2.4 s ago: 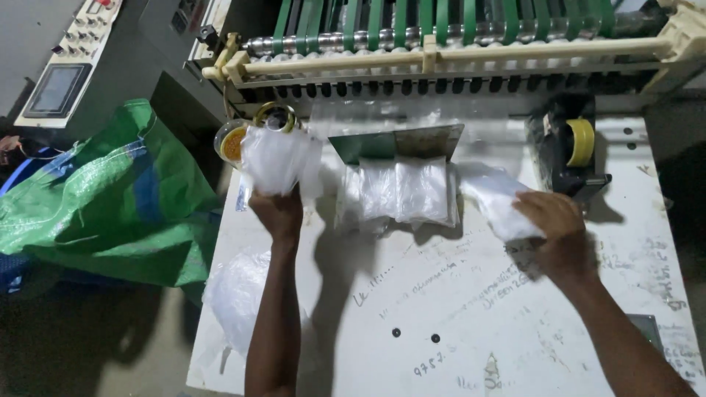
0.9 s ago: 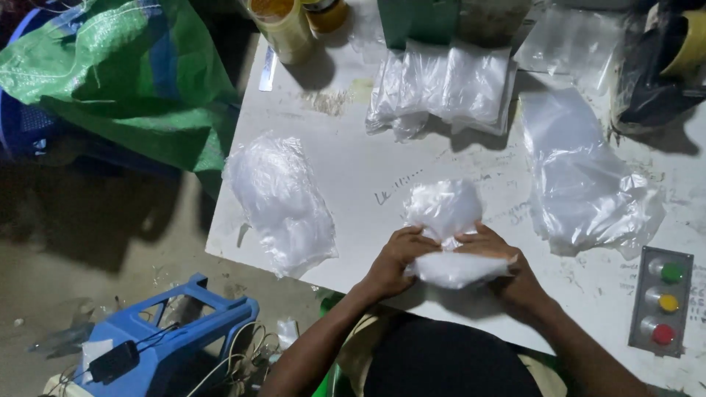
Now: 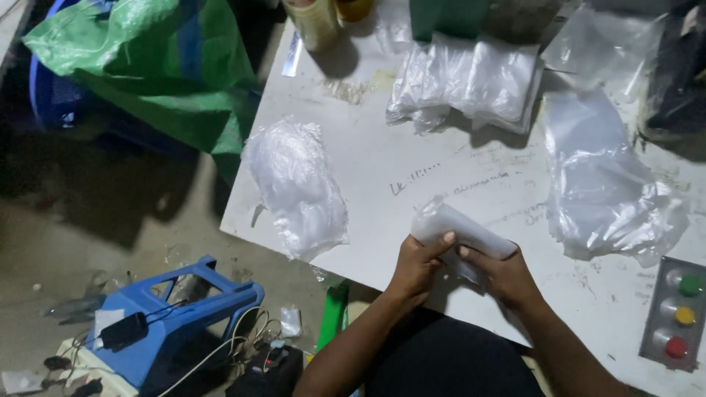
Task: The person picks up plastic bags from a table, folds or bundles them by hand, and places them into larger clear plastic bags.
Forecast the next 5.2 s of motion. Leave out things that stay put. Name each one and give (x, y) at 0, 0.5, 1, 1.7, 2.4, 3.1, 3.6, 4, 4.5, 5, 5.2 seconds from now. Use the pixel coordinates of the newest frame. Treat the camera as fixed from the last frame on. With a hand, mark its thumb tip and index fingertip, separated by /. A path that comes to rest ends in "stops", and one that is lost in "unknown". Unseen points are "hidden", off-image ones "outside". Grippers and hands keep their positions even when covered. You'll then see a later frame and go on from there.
stack of clear plastic bags: (461, 237) (470, 239) (520, 243) (506, 252) (491, 262) (489, 243) (515, 207) (492, 189) (446, 216) (453, 224) (469, 228)
clear plastic packing bag: hidden (306, 210) (365, 188) (454, 239) (480, 209) (486, 226) (509, 200) (492, 189) (446, 216) (453, 224) (469, 228)
left hand: (454, 234)/(447, 223) (350, 202)/(343, 195) (370, 208)/(374, 210) (433, 225)/(434, 226) (434, 226)/(433, 217) (464, 222)/(475, 211) (477, 219)/(470, 220) (506, 245)/(508, 241) (462, 228)/(474, 205) (473, 213)/(476, 190) (449, 236)/(448, 202)
right hand: (451, 260)/(459, 245) (467, 246)/(475, 223) (518, 250)/(527, 233) (508, 279)/(504, 242) (486, 265)/(483, 237) (486, 257)/(476, 234) (532, 215)/(527, 213) (513, 207)/(507, 209) (475, 221)/(462, 228) (486, 179)/(477, 153) (406, 209)/(425, 169)

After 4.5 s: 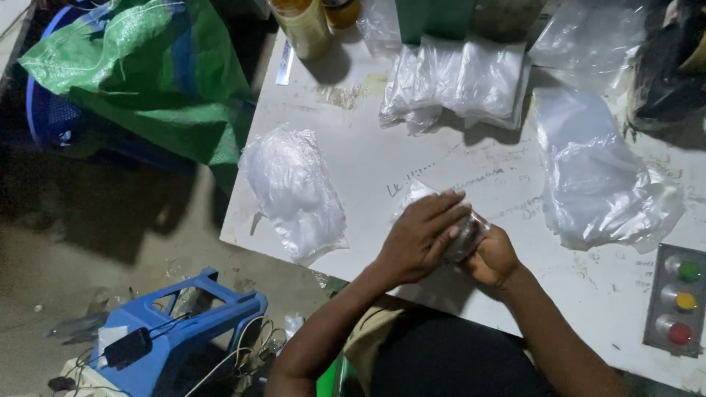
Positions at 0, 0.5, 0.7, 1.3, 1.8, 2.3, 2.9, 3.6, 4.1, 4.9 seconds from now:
stack of clear plastic bags: (441, 218) (450, 226) (466, 231) (447, 225) (468, 260) (460, 283) (451, 264) (452, 223) (486, 250) (397, 201)
clear plastic packing bag: (441, 218) (450, 226) (466, 231) (447, 225) (468, 260) (460, 283) (451, 264) (452, 223) (486, 250) (397, 201)
left hand: (456, 228)/(468, 205) (467, 213)/(469, 191) (445, 238)/(442, 204) (481, 264)/(474, 260) (442, 231)/(443, 224) (458, 264)/(454, 240) (447, 244)/(445, 247) (454, 229)/(453, 219) (495, 240)/(495, 241) (478, 212)/(478, 197)
right hand: (470, 221)/(458, 230) (477, 180)/(467, 155) (402, 213)/(418, 173) (526, 198)/(529, 175) (502, 252)/(506, 245) (475, 258)/(469, 237) (575, 196)/(565, 195) (680, 127)/(674, 143) (496, 236)/(505, 261) (590, 239)/(578, 227)

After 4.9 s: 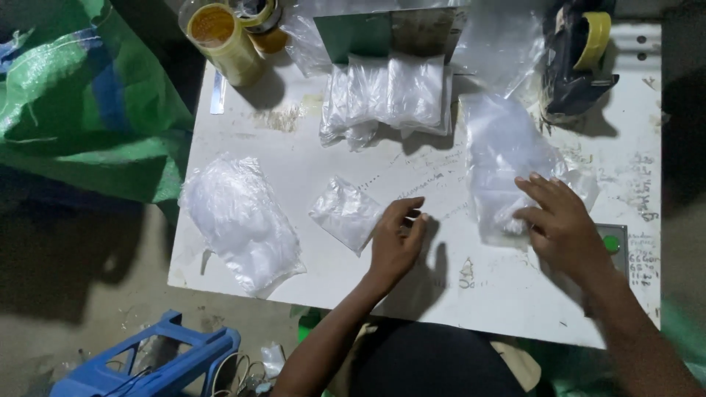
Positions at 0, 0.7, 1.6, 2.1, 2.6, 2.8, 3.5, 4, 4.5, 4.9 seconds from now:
stack of clear plastic bags: (516, 168) (513, 179) (461, 207) (466, 240) (476, 215) (460, 234) (453, 211) (452, 239) (464, 250) (602, 231)
clear plastic packing bag: hidden hidden hidden hidden hidden hidden hidden hidden (246, 232) (460, 244)
left hand: (424, 216)/(423, 201) (498, 189)/(478, 185) (442, 181)/(434, 190) (458, 192)/(447, 208) (464, 231)/(470, 223) (446, 256)/(453, 247) (445, 231)/(428, 227) (425, 241)/(421, 221) (256, 242)/(256, 243) (445, 224)/(445, 234)
right hand: (529, 226)/(516, 216) (515, 172)/(520, 167) (474, 282)/(472, 274) (494, 212)/(478, 217) (479, 234)/(478, 216) (479, 267)/(465, 254) (451, 225)/(455, 206) (455, 244)/(455, 235) (470, 258)/(465, 230) (608, 237)/(617, 218)

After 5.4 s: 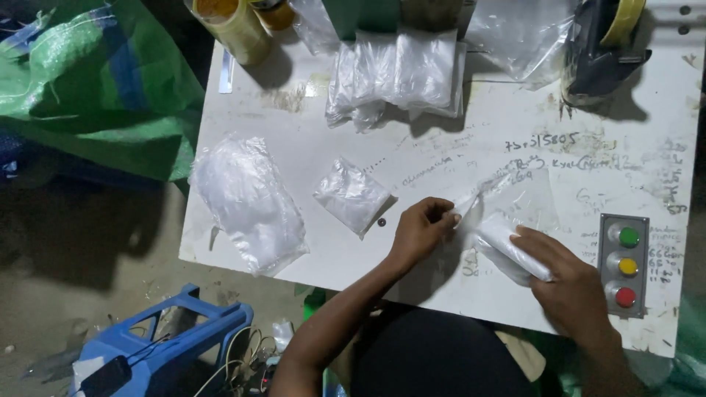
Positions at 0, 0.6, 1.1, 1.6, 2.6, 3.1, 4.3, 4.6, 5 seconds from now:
stack of clear plastic bags: (512, 247) (510, 237) (478, 226) (479, 204) (445, 201) (443, 208) (450, 280) (449, 276) (432, 210)
clear plastic packing bag: (502, 210) (490, 213) (482, 189) (471, 177) (445, 201) (443, 208) (450, 280) (449, 276) (432, 210)
left hand: (457, 216)/(453, 209) (462, 223)/(454, 233) (449, 212)/(456, 190) (486, 209)/(487, 203) (473, 219)/(475, 188) (479, 249)/(485, 219) (448, 255)/(440, 253) (449, 259)/(442, 258) (426, 220)/(424, 210)
right hand: (543, 278)/(517, 233) (532, 247)/(534, 225) (500, 246)/(468, 225) (490, 216)/(490, 214) (492, 183)/(497, 148) (501, 170)/(483, 151) (464, 254)/(466, 253) (474, 250)/(473, 252) (645, 27)/(619, 49)

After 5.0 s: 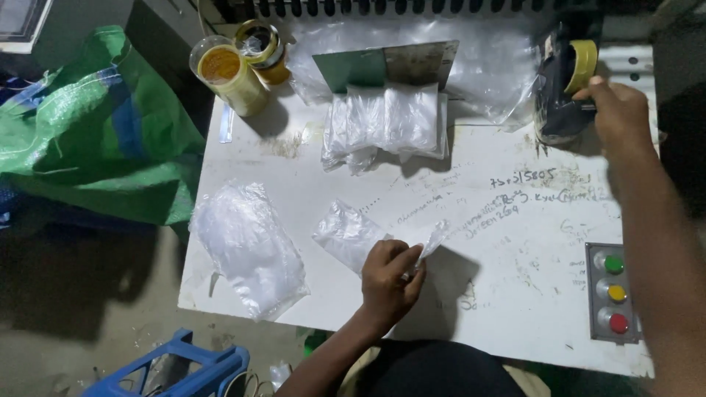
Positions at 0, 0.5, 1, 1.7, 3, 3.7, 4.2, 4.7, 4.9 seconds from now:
stack of clear plastic bags: (426, 247) (433, 238) (371, 238) (382, 230) stops
stack of clear plastic bags: hidden hidden hidden (325, 49) (465, 284) (472, 257) (460, 268) (464, 284) (463, 276)
stack of clear plastic bags: hidden hidden hidden (484, 66) (518, 177) stops
clear plastic packing bag: (426, 247) (433, 238) (371, 238) (382, 230) stops
left hand: (421, 258)/(418, 249) (442, 252)/(447, 258) (357, 225)/(341, 205) (334, 55)/(335, 72) (471, 274)/(454, 264) (435, 289)/(441, 281) (434, 250)/(417, 228) (449, 270)/(446, 269) (388, 265)/(376, 238)
right hand: (597, 80)/(578, 98) (514, 197)/(510, 206) (454, 225)/(455, 225) (464, 83)/(504, 62) (488, 271)/(492, 283) (485, 295)/(485, 287) (456, 292)/(456, 259) (462, 286)/(469, 250) (464, 279)/(462, 255)

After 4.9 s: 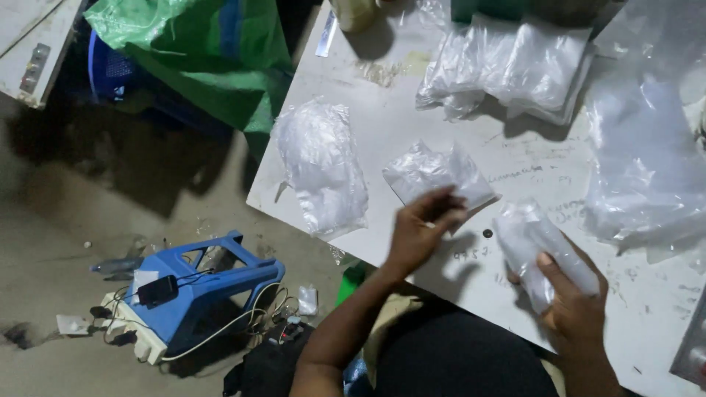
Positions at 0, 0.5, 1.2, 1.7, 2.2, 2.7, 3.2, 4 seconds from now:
stack of clear plastic bags: (541, 254) (542, 266) (582, 285) (625, 299) (570, 279) (579, 251) (545, 216) (547, 249)
clear plastic packing bag: hidden (342, 173) (549, 242) (562, 243) (577, 245) (577, 211) (545, 216) (547, 249)
left hand: (462, 217)/(456, 187) (339, 189)/(338, 188) (548, 262)/(524, 221) (548, 238)/(533, 237) (553, 249)/(555, 241) (577, 242)/(582, 239) (558, 291)/(566, 284) (549, 282)/(552, 281)
right hand: (542, 256)/(546, 233) (534, 276)/(547, 254) (605, 332)/(588, 281) (705, 321)/(619, 299) (565, 297)/(577, 275) (587, 254)/(583, 245) (570, 245)/(540, 250) (589, 298)/(619, 241)

